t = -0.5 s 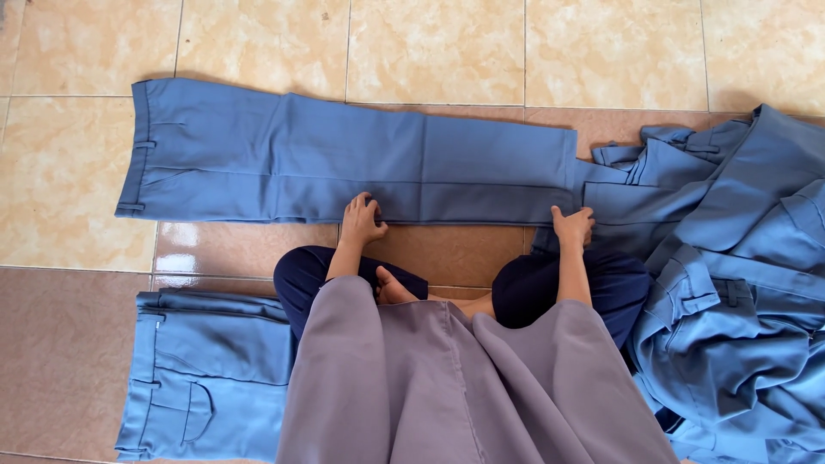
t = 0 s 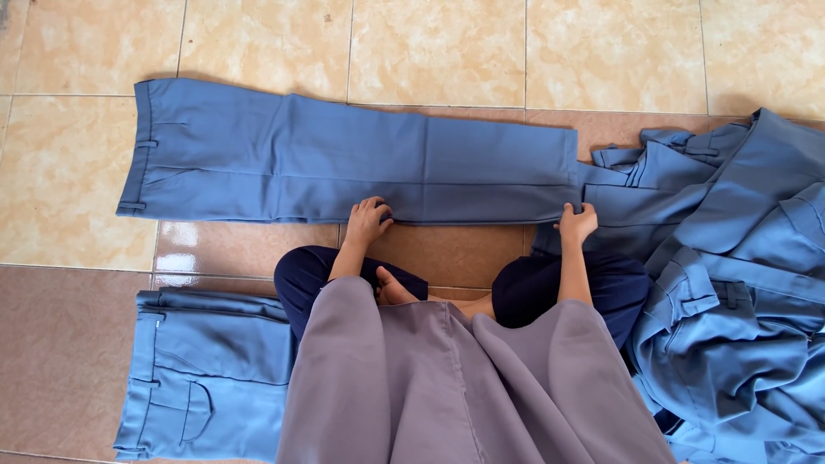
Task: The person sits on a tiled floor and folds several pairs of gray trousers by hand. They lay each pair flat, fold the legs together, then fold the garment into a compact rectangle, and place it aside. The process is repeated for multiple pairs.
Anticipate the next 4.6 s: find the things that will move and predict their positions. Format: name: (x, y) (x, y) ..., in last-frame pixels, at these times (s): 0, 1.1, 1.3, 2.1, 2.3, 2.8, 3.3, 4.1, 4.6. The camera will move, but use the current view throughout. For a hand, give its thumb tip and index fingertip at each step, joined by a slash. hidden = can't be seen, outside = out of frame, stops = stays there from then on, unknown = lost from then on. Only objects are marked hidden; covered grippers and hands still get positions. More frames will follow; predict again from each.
blue-gray trousers: (351, 161) (348, 161) (348, 160) (370, 163) (370, 163) (389, 173) (348, 172) (322, 169) (322, 169)
left hand: (391, 220)/(388, 213) (395, 226)/(390, 221) (396, 221)/(392, 216) (387, 226)/(384, 219) (388, 222)/(388, 218) (406, 223)/(405, 218) (393, 197)/(401, 201) (345, 203)/(333, 180) (344, 208)/(331, 191)
right hand: (567, 205)/(573, 208) (573, 200)/(585, 213) (558, 201)/(564, 214) (577, 203)/(573, 218) (580, 205)/(581, 213) (603, 192)/(597, 197) (454, 212)/(452, 203) (478, 208)/(491, 202) (466, 214)/(472, 207)

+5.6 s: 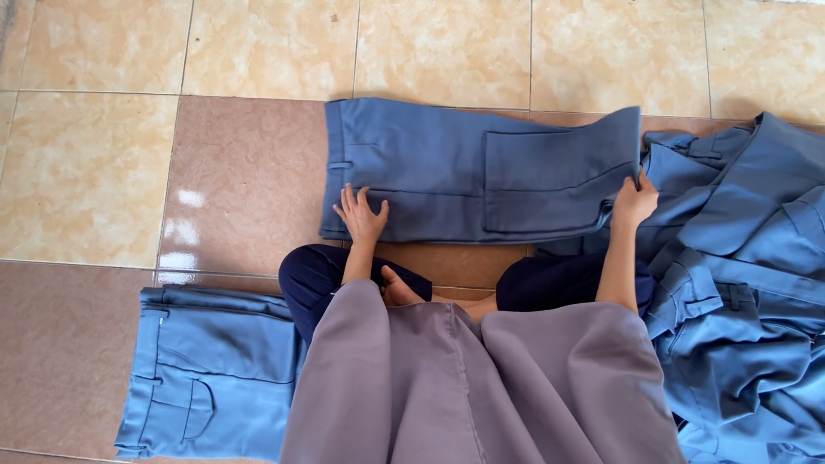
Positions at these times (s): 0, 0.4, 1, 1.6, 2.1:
blue-gray trousers: (477, 174) (461, 175) (468, 174) (440, 171) (432, 174)
left hand: (384, 202)/(367, 188) (373, 200)/(346, 192) (376, 208)/(365, 193) (390, 190)/(408, 197) (396, 208)/(394, 188)
right hand: (631, 175)/(641, 168) (522, 223)/(522, 196) (550, 203)/(553, 196) (443, 194)/(444, 182) (404, 237)/(400, 220)

